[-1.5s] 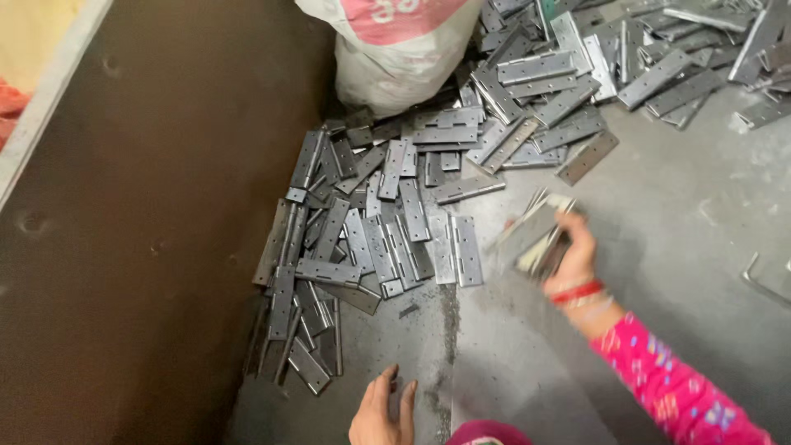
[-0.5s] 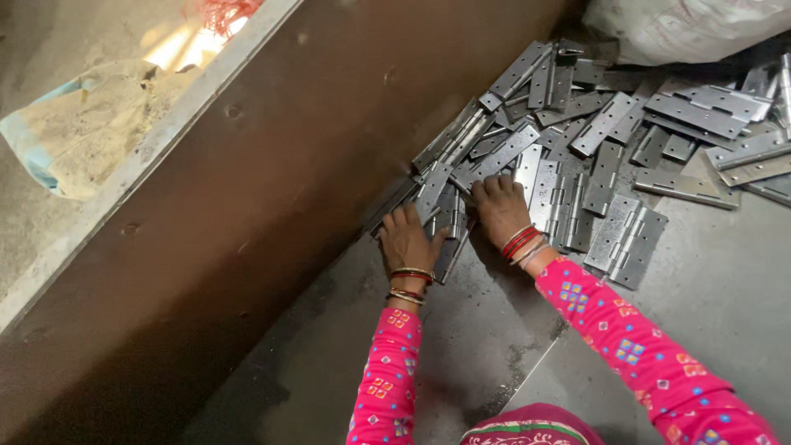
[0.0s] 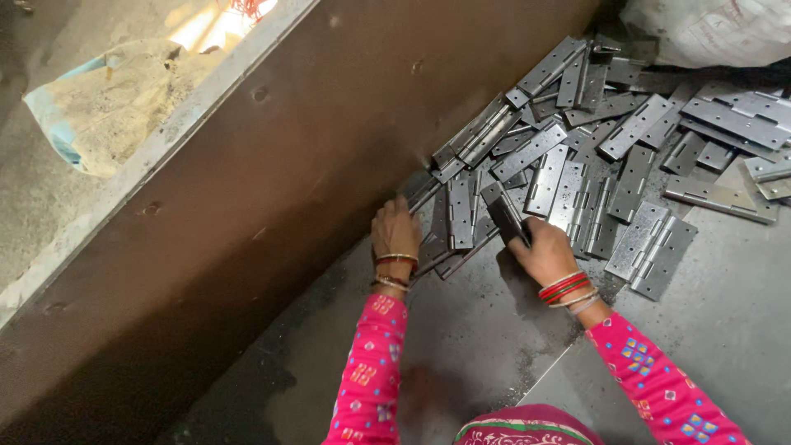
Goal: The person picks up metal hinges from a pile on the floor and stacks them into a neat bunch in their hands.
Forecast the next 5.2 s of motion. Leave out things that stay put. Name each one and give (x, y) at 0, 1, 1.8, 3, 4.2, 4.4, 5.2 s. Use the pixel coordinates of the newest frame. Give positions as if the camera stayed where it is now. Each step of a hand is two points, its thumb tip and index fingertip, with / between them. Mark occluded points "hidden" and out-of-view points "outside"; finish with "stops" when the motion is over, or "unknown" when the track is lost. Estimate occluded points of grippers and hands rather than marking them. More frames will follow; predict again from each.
bunch of steel hinges: (476, 216) (475, 241) (474, 227) (474, 259) (480, 260) (499, 271) (485, 254)
left hand: (417, 212)/(403, 196) (437, 296)/(415, 278) (468, 204)/(426, 199) (474, 275)/(456, 251) (492, 275)/(470, 250) (500, 295)/(468, 243) (441, 265)/(443, 245)
right hand: (511, 239)/(526, 235) (501, 247)/(528, 232) (485, 234)/(499, 231) (491, 280)/(486, 255) (487, 283)/(482, 236) (498, 296)/(498, 244) (481, 280)/(481, 246)

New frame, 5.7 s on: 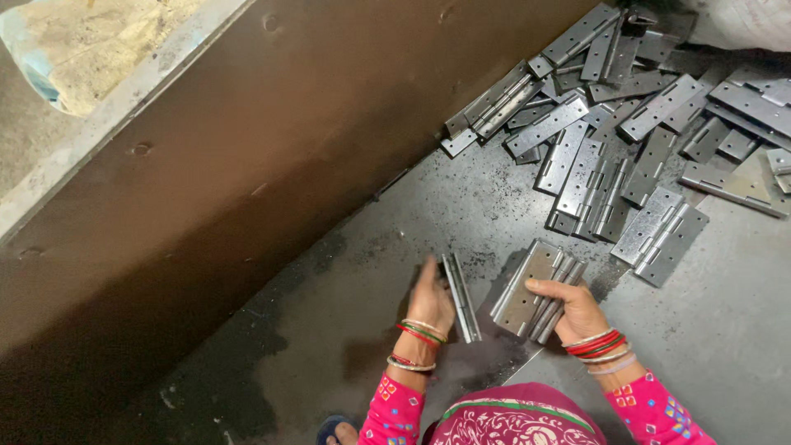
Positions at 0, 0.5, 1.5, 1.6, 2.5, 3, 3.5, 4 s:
bunch of steel hinges: (525, 292) (532, 262) (490, 266) (486, 259) outside hidden hidden hidden
bunch of steel hinges: (588, 185) (588, 185) (588, 185) (588, 185) (588, 185) (586, 181) (590, 198) (625, 215)
left hand: (435, 257)/(455, 265) (508, 293)/(494, 250) (496, 290)/(471, 230) (495, 270)/(476, 230) outside (595, 203)/(533, 158) (593, 211)/(553, 192) (621, 231)/(592, 205)
right hand: (534, 285)/(531, 269) (521, 291)/(526, 248) (499, 292)/(494, 239) (487, 279)/(497, 227) outside (639, 236)/(678, 238) (619, 221)/(655, 217) (634, 219)/(643, 216)

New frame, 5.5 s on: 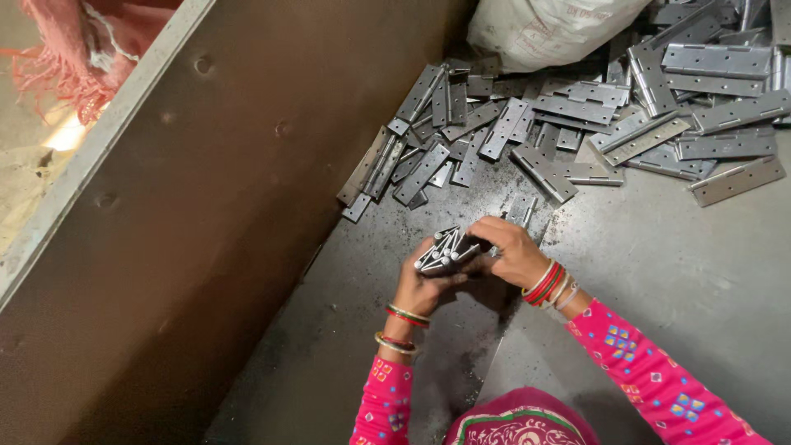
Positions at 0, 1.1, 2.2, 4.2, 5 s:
bunch of steel hinges: (447, 251) (429, 297) (673, 304) hidden hidden
left hand: (463, 276)/(454, 241) (432, 315)/(421, 261) (679, 366)/(658, 327) (445, 246)/(442, 243) (389, 213)/(373, 208)
right hand: (472, 260)/(468, 233) (454, 309)/(439, 269) (673, 300)/(623, 276) (458, 292)/(477, 264) (496, 241)/(506, 220)

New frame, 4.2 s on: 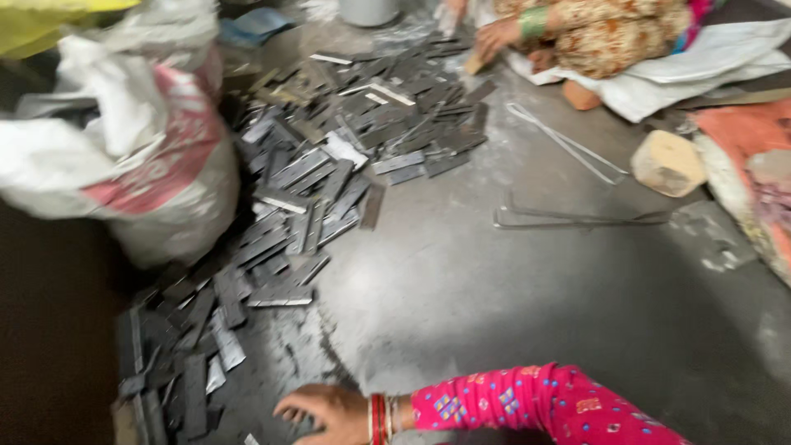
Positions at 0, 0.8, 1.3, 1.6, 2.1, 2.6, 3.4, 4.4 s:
bunch of steel hinges: hidden (264, 356) (258, 358) (216, 391) (218, 416) (227, 416) (261, 399) (241, 420)
left hand: (267, 418)/(265, 418) outside (207, 420)/outside (214, 410)/(173, 436) outside (195, 441)/outside (279, 421)/(241, 428) (246, 426)/(214, 410)
right hand: (300, 440)/(292, 403) (279, 376)/(274, 354) (247, 364)/(256, 366) (231, 376)/(240, 374) (240, 383)/(254, 375) (240, 388)/(259, 384) (274, 392)/(270, 392) (278, 404)/(247, 401)

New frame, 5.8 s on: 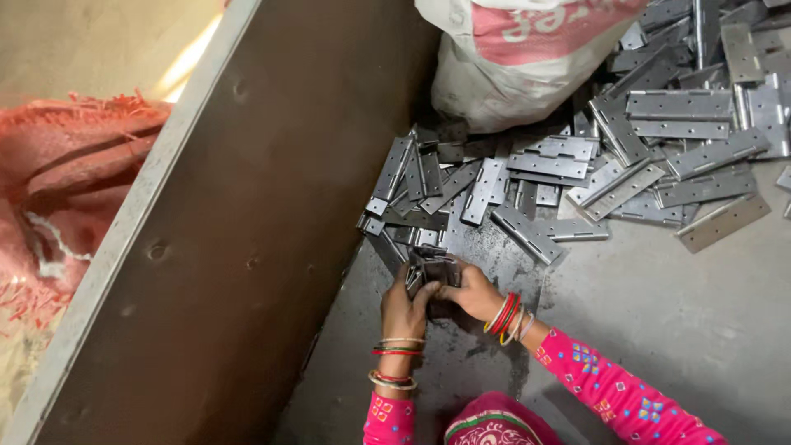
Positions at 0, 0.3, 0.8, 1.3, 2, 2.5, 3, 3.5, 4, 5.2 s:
bunch of steel hinges: (433, 274) (493, 303) outside hidden hidden hidden hidden hidden hidden hidden
bunch of steel hinges: hidden hidden (544, 165) (544, 165) (551, 177) (550, 180) (550, 198) (546, 219) (534, 247) (646, 253)
left hand: (436, 285)/(418, 269) (527, 282)/(466, 269) (543, 265)/(530, 234) (540, 221)/(534, 189) (544, 202)/(544, 156) (553, 213)/(549, 168) (529, 215)/(527, 177) (519, 227)/(518, 203) (506, 262)/(515, 242) (630, 283)/(612, 254)
right hand: (431, 289)/(427, 266) (512, 290)/(473, 278) outside (550, 135)/(567, 93) (707, 164)/(730, 120) (585, 250)/(581, 176) (700, 249)/(710, 209) (648, 264)/(672, 233) (568, 277)/(577, 251) (653, 268)/(665, 235)

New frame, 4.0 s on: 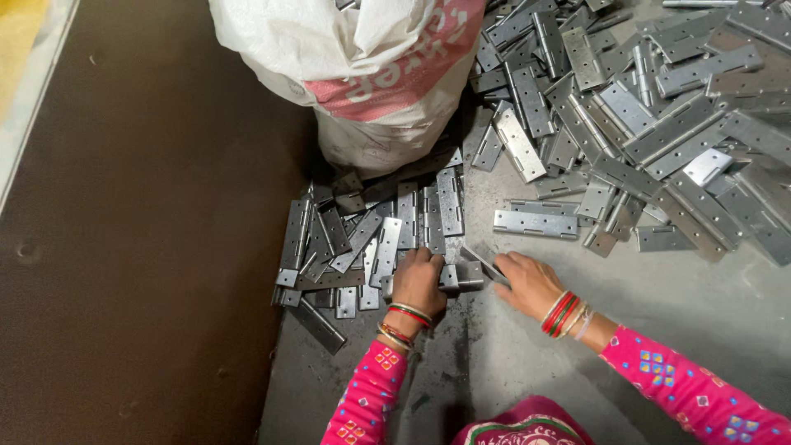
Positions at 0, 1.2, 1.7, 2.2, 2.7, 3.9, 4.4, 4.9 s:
bunch of steel hinges: (455, 269) (541, 265) (537, 308) (553, 279) (566, 251) hidden hidden hidden
left hand: (437, 287)/(440, 265) (540, 292)/(520, 265) (533, 312)/(531, 275) (531, 299)/(534, 256) (557, 279)/(529, 250) (489, 235)/(473, 224) (453, 216)/(405, 195) (439, 226)/(409, 214)
right hand: (497, 286)/(499, 259) (557, 271)/(560, 235) (526, 320)/(527, 283) (538, 306)/(540, 269) (557, 270)/(556, 258) (529, 260)/(534, 249) (525, 265)/(532, 248) (532, 256)/(524, 252)

